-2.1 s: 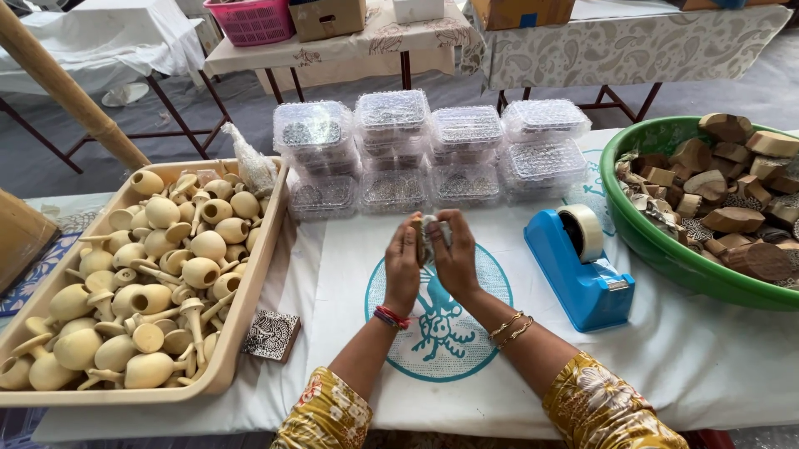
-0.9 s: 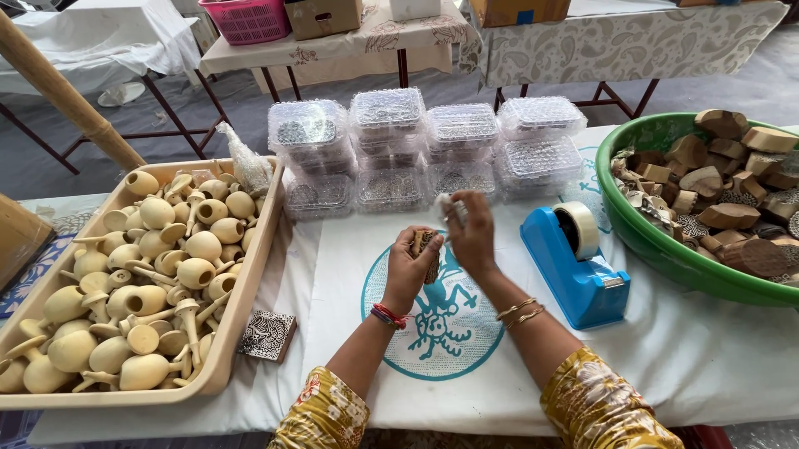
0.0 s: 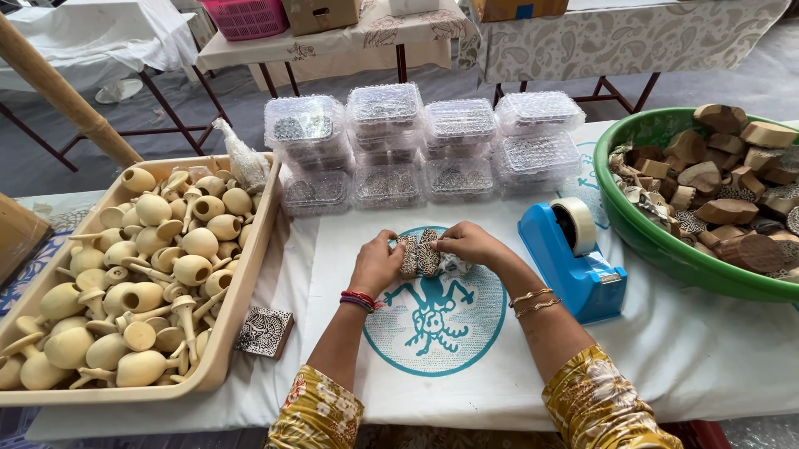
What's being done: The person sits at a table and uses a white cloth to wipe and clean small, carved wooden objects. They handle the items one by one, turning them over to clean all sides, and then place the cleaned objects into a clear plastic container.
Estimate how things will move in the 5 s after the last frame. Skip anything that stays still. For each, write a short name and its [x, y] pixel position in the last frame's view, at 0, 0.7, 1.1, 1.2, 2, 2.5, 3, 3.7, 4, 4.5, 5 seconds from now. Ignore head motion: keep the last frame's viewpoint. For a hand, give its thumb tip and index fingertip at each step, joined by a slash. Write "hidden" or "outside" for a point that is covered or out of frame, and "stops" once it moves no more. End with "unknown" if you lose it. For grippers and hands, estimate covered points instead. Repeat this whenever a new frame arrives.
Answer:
small white cloth: [454, 263] hidden hidden hidden [455, 217] [456, 225] [447, 237] [396, 252] [417, 229] [440, 225] [410, 252]
carved wooden printing block: [408, 254] [388, 261] [388, 261] [388, 261] [388, 261] [388, 261] [388, 261] hidden hidden hidden hidden
clear plastic container: hidden hidden hidden hidden hidden hidden outside [394, 231] [408, 250] [414, 250] [400, 235]
left hand: [401, 240]/[392, 234] [367, 260]/[357, 240] [173, 427]/[149, 410] outside [176, 442]/[134, 428] outside/[122, 442] outside/[209, 427] [372, 235]/[401, 223] [374, 242]/[415, 230] [391, 243]/[415, 223] [372, 237]/[407, 224]
right hand: [433, 246]/[439, 249] [416, 258]/[422, 219] [399, 280]/[400, 230] [404, 249]/[412, 220] [436, 224]/[447, 216] [431, 230]/[443, 222] [446, 254]/[445, 221] [397, 261]/[392, 239] [411, 241]/[410, 228] [422, 229]/[423, 215] [404, 259]/[400, 246]

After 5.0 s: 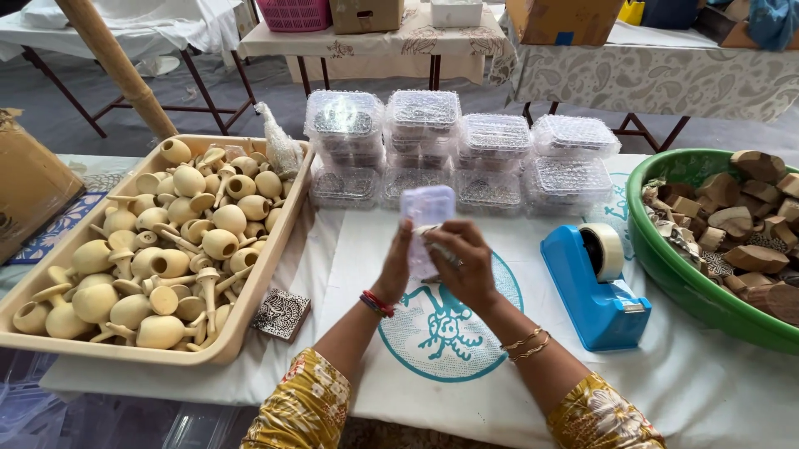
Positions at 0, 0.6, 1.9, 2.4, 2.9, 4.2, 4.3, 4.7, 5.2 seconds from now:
small white cloth: [436, 242] [419, 252] [476, 222] [426, 254] [425, 249] [427, 260] [427, 260] [472, 230] [448, 240]
clear plastic container: [427, 227] [399, 213] [445, 241] [421, 219] [417, 221] [414, 219] [415, 219] [446, 246] [402, 217]
left hand: [402, 225]/[434, 218] [374, 215]/[408, 206] [424, 236]/[441, 213] [397, 224]/[421, 211] [395, 224]/[419, 210] [388, 218]/[418, 204] [388, 220]/[419, 208] [429, 239]/[444, 217] [378, 220]/[400, 199]
right hand: [430, 248]/[428, 235] [415, 260]/[414, 250] [463, 217]/[467, 213] [421, 255]/[421, 246] [421, 256]/[419, 247] [418, 265]/[417, 257] [418, 264]/[417, 256] [455, 222]/[458, 219] [435, 234]/[439, 226]

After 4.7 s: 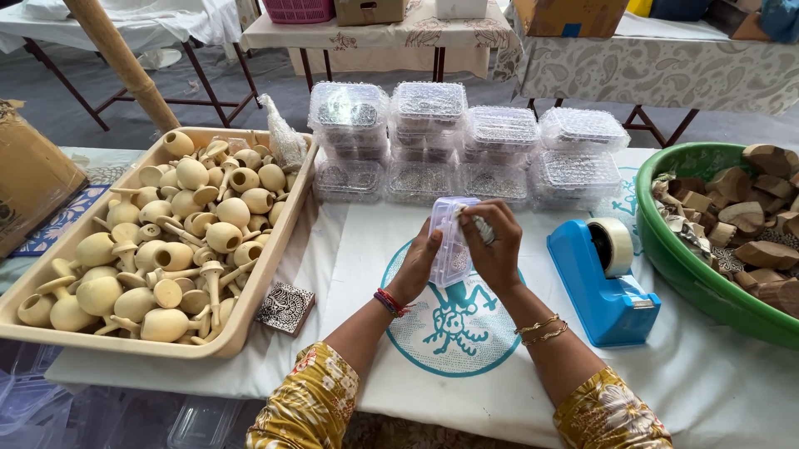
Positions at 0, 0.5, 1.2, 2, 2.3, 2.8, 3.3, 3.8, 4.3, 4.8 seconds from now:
small white cloth: [478, 224] [454, 234] [491, 207] [479, 212] [453, 225] [481, 209] [433, 232] [446, 230] [437, 235] [448, 228]
clear plastic container: [452, 241] [408, 210] [450, 232] [451, 230] [447, 237] [452, 228] [435, 218] [421, 211] [441, 219] [451, 218]
left hand: [435, 233]/[451, 212] [384, 213]/[406, 193] [451, 269]/[427, 196] [463, 265]/[435, 203] [466, 269]/[440, 207] [465, 265]/[435, 202] [410, 213]/[411, 197] [387, 207]/[394, 192] [406, 221]/[415, 201] [435, 227]/[425, 203]
right hand: [462, 217]/[465, 213] [441, 228]/[445, 220] [473, 209]/[494, 195] [475, 212]/[476, 206] [453, 227]/[452, 217] [480, 210]/[481, 203] [438, 240]/[434, 230] [455, 236]/[450, 227] [433, 250]/[426, 232] [445, 240]/[439, 219]

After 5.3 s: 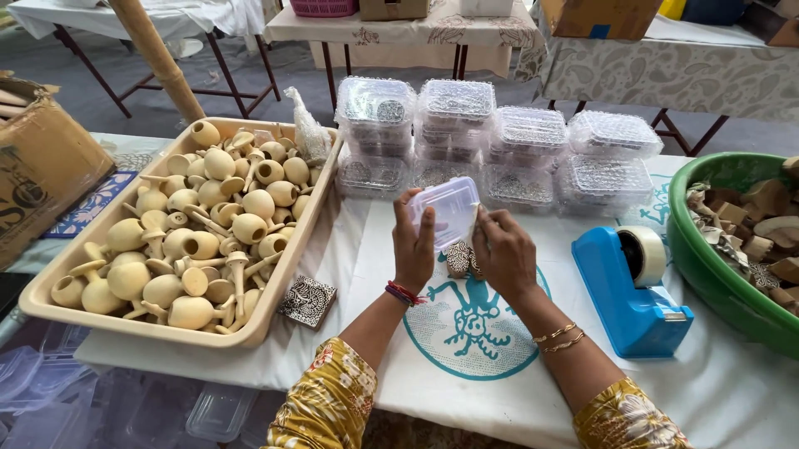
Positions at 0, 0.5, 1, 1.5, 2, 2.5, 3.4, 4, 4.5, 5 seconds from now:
small white cloth: [476, 221] [434, 237] [437, 225] [462, 222] [449, 233] [434, 250] [474, 207] [453, 218] [486, 204] [439, 229]
clear plastic container: [444, 212] [433, 204] [463, 216] [449, 211] [435, 201] [438, 204] [459, 222] [469, 230] [454, 224] [435, 211]
left hand: [429, 209]/[422, 192] [412, 205]/[407, 188] [452, 223]/[438, 199] [447, 217]/[427, 198] [413, 200]/[408, 187] [413, 202]/[411, 190] [426, 213]/[438, 202] [429, 223]/[444, 210] [423, 215]/[432, 204] [394, 207]/[408, 194]
right hand: [477, 226]/[480, 211] [437, 256]/[430, 236] [453, 243]/[447, 226] [473, 228]/[472, 209] [463, 239]/[456, 221] [434, 263]/[436, 237] [463, 237]/[465, 206] [452, 246]/[447, 220] [479, 223]/[482, 199] [440, 256]/[436, 229]

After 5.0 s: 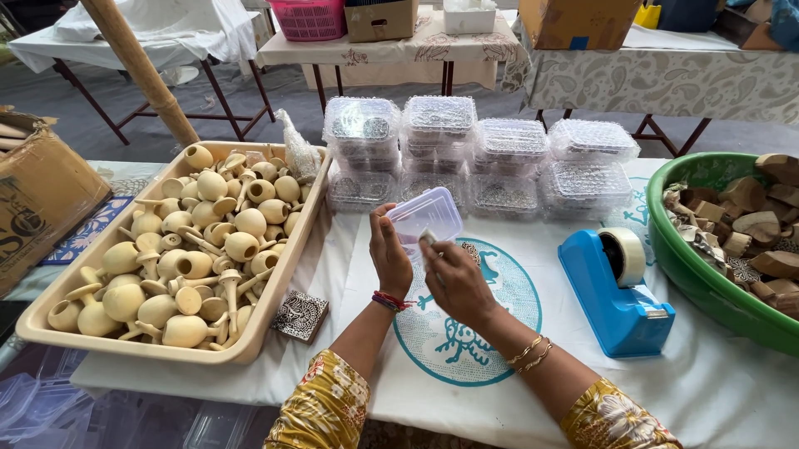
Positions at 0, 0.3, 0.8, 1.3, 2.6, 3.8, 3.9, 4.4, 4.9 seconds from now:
small white cloth: [428, 239] [426, 239] [458, 221] [456, 215] [438, 227] [433, 234] [439, 229] [462, 218] [418, 250]
clear plastic container: [423, 222] [442, 228] [442, 235] [444, 238] [450, 240] [456, 243] [454, 242] [423, 226] [423, 223]
left hand: [382, 220]/[397, 207] [397, 225]/[415, 212] [404, 227]/[421, 215] [412, 228]/[424, 217] [414, 233]/[424, 222] [416, 235]/[428, 223] [422, 234]/[429, 223] [388, 218]/[399, 208] [380, 216]/[392, 207]
right hand: [430, 266]/[425, 239] [428, 269]/[420, 244] [456, 243]/[453, 216] [452, 244]/[449, 217] [441, 252]/[429, 228] [436, 257]/[425, 241] [444, 250]/[432, 232] [462, 235]/[457, 219] [423, 270]/[415, 254]

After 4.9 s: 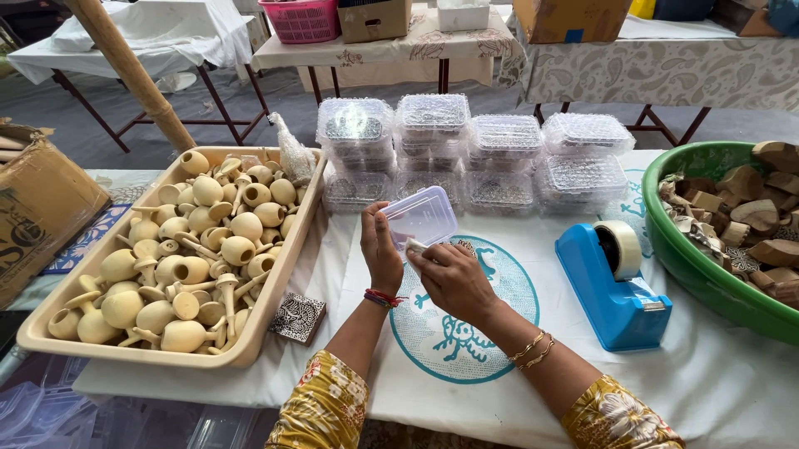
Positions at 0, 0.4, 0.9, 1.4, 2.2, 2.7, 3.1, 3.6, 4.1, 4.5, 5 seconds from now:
small white cloth: [415, 248] [445, 227] [441, 229] [414, 251] [465, 208] [424, 239] [406, 254] [421, 238] [430, 240] [462, 209] [441, 229]
clear plastic container: [419, 221] [413, 219] [412, 219] [432, 228] [428, 231] [413, 221] [413, 219] [441, 229] [442, 234] [433, 234] [407, 220]
left hand: [375, 215]/[388, 205] [370, 212]/[383, 201] [367, 214]/[385, 202] [383, 222]/[406, 212] [389, 219]/[407, 211] [369, 215]/[384, 205] [365, 215]/[385, 203] [404, 228]/[416, 217] [416, 231]/[419, 219] [413, 223]/[415, 215] [380, 215]/[384, 205]
right hand: [420, 268]/[412, 251] [448, 243]/[438, 232] [445, 248]/[432, 237] [421, 271]/[408, 259] [466, 230]/[461, 212] [428, 260]/[424, 243] [415, 277]/[400, 261] [426, 260]/[418, 243] [428, 258]/[428, 248] [461, 231]/[454, 207] [441, 248]/[439, 233]

